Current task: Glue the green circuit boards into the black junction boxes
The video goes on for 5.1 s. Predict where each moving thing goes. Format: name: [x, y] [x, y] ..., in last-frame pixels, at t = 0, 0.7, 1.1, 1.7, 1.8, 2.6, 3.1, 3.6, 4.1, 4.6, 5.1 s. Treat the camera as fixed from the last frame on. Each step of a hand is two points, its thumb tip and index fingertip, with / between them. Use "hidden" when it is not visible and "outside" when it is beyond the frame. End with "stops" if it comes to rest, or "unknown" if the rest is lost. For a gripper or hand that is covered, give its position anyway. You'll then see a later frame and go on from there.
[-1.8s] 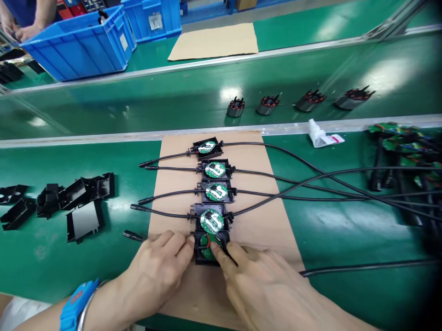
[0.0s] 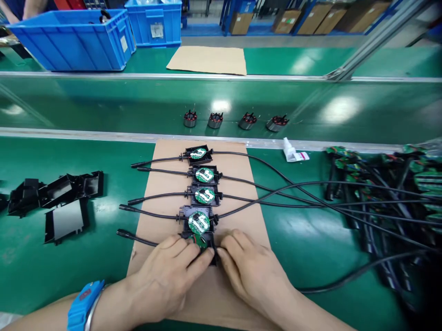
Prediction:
black junction box with green circuit board and cables: [202, 248] [200, 250] [195, 252] [199, 271] stops
left hand: [185, 274]/[212, 250] [191, 279]/[212, 251] [171, 248]/[177, 249] [172, 218]/[176, 217] [172, 218]/[177, 218] [180, 217]/[181, 222] [178, 216]/[185, 218] [172, 227]/[183, 215] [184, 227]/[198, 217] [192, 230]/[204, 230] [187, 234]/[215, 221]
right hand: [225, 247]/[222, 251] [226, 248]/[217, 253] [188, 276]/[184, 244] [230, 214]/[224, 213] [235, 217]/[230, 219] [224, 237]/[208, 228] [215, 232]/[200, 217] [214, 234]/[202, 220] [226, 239]/[213, 228] [224, 221]/[224, 232] [224, 226]/[224, 238]

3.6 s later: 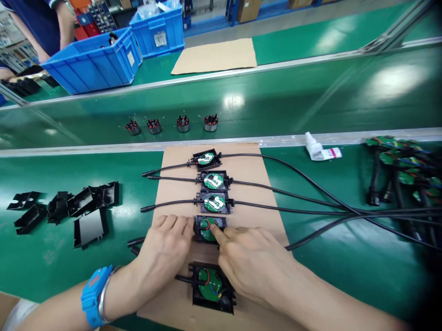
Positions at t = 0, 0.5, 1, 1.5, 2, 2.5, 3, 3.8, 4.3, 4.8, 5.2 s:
black junction box with green circuit board and cables: [209, 229] [212, 232] [212, 228] [211, 228] [213, 228] [208, 244] stops
left hand: [182, 237]/[193, 224] [193, 238]/[207, 227] [202, 241]/[214, 241] [197, 244]/[226, 232] [198, 249]/[225, 231] [186, 202]/[189, 203] [193, 203]/[194, 208] [187, 203]/[194, 203] [193, 211]/[205, 202] [200, 215]/[210, 216] [199, 220]/[222, 208]
right hand: [225, 246]/[213, 229] [238, 252]/[224, 239] [235, 232]/[237, 243] [237, 236]/[238, 249] [236, 229]/[232, 230] [245, 204]/[238, 202] [238, 213]/[234, 216] [222, 219]/[220, 222] [235, 220]/[216, 204] [231, 208]/[231, 215] [234, 205]/[234, 215]

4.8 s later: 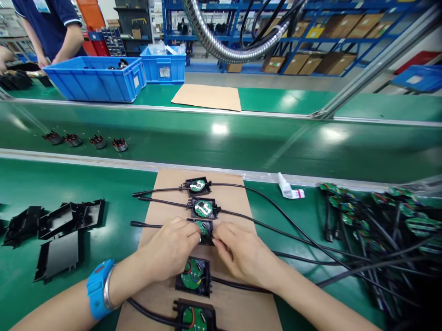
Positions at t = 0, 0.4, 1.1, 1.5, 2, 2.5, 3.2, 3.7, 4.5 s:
black junction box with green circuit board and cables: [203, 232] [203, 231] [204, 231] [205, 242] [203, 247] stops
left hand: [188, 243]/[198, 245] [187, 249]/[210, 237] [187, 250]/[211, 236] [191, 246]/[212, 241] [185, 211]/[189, 213] [189, 209]/[188, 212] [186, 206]/[187, 212] [181, 210]/[192, 209] [197, 216]/[203, 215]
right hand: [219, 238]/[218, 245] [221, 234]/[220, 245] [223, 233]/[218, 237] [225, 241]/[222, 247] [235, 223]/[230, 228] [219, 224]/[214, 220] [213, 223]/[208, 222] [213, 224]/[208, 223] [223, 227]/[208, 214]

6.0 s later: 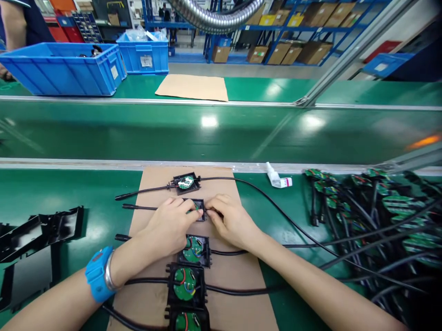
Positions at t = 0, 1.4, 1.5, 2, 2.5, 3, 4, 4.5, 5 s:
black junction box with green circuit board and cables: [197, 210] [189, 221] stops
black junction box with green circuit board and cables: [186, 183] [188, 186] [188, 187] [186, 186] [187, 198] stops
left hand: [179, 226]/[200, 215] [172, 187]/[170, 190] [174, 187]/[172, 189] [174, 187]/[173, 188] [171, 195]/[176, 194] [170, 197]/[171, 201] [174, 202]/[182, 194] [179, 205]/[183, 207] [180, 207]/[194, 199]
right hand: [211, 211]/[206, 213] [205, 183]/[209, 190] [201, 182]/[206, 189] [199, 188]/[191, 190] [198, 205]/[190, 206] [198, 204]/[193, 208] [208, 209]/[189, 194] [202, 195]/[200, 199] [204, 195]/[200, 198]

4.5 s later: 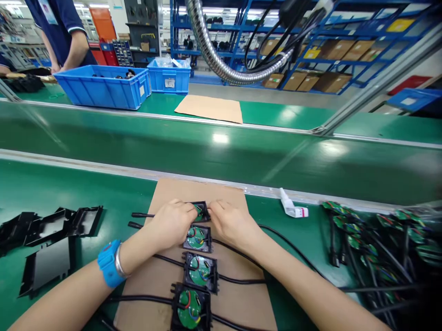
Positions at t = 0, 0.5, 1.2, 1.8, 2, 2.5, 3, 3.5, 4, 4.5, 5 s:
black junction box with green circuit board and cables: hidden hidden hidden outside outside outside [199, 276] [193, 270] [175, 191] [90, 155] [90, 155]
black junction box with green circuit board and cables: [191, 308] [191, 308] [191, 308] [191, 308] [191, 308] [191, 308] [195, 238] [192, 235] [177, 176] [107, 142] [107, 142]
black junction box with green circuit board and cables: [200, 271] [200, 271] [200, 271] [200, 271] [200, 271] [200, 271] [195, 228] [193, 226] [178, 174] [93, 143] [93, 143]
black junction box with green circuit board and cables: [197, 238] [197, 238] [197, 238] [197, 238] [197, 238] [197, 238] [194, 215] [189, 210] [177, 168] [110, 134] [110, 134]
black junction box with green circuit board and cables: [199, 211] [198, 212] [202, 211] [189, 212] [187, 215] [194, 217] [195, 214] [190, 207] [178, 165] [100, 135] [100, 135]
empty black junction box: [48, 265] [48, 265] [48, 265] [48, 265] [48, 265] [48, 265] [48, 265] [48, 265] [48, 265] [48, 265] [23, 281]
left hand: [189, 220]/[192, 222] [190, 222]/[204, 215] [190, 217]/[205, 212] [177, 213]/[179, 215] [177, 214]/[179, 215] [166, 269]/[169, 248] [156, 273]/[158, 257] [160, 240]/[156, 228] [153, 175]/[148, 172] [109, 152]/[110, 149] [52, 306]/[55, 273]
right hand: [213, 213]/[210, 216] [214, 213]/[210, 215] [215, 210]/[206, 210] [196, 212]/[199, 221] [190, 220]/[190, 216] [202, 274]/[196, 252] [244, 294]/[228, 255] [263, 289]/[250, 232] [359, 177]/[356, 180] [178, 165]/[176, 161] [65, 227]/[70, 222]

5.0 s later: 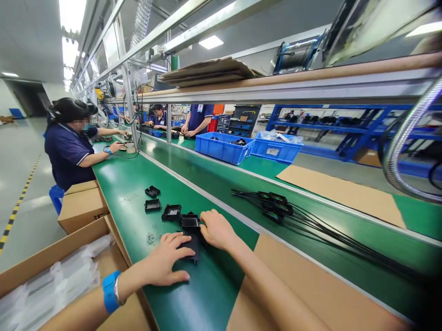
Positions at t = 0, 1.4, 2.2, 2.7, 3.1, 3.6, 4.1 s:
empty black junction box: [189, 246] [210, 294] [210, 294] [206, 302] outside outside outside
empty black junction box: [193, 228] [193, 228] [193, 228] [196, 226] [288, 264] outside outside
empty black junction box: hidden [187, 243] [188, 244] [187, 243] [276, 281] outside outside
empty black junction box: [191, 222] [212, 258] [196, 263] [195, 263] [287, 321] outside outside
left hand: [188, 276]/[194, 255] [160, 226]/[164, 227] [167, 234]/[168, 226] outside/[207, 304] outside outside [169, 242]/[168, 224]
right hand: [200, 228]/[201, 226] [219, 268]/[212, 270] [197, 261]/[190, 248] [193, 254]/[192, 251] [279, 297]/[278, 301] outside outside

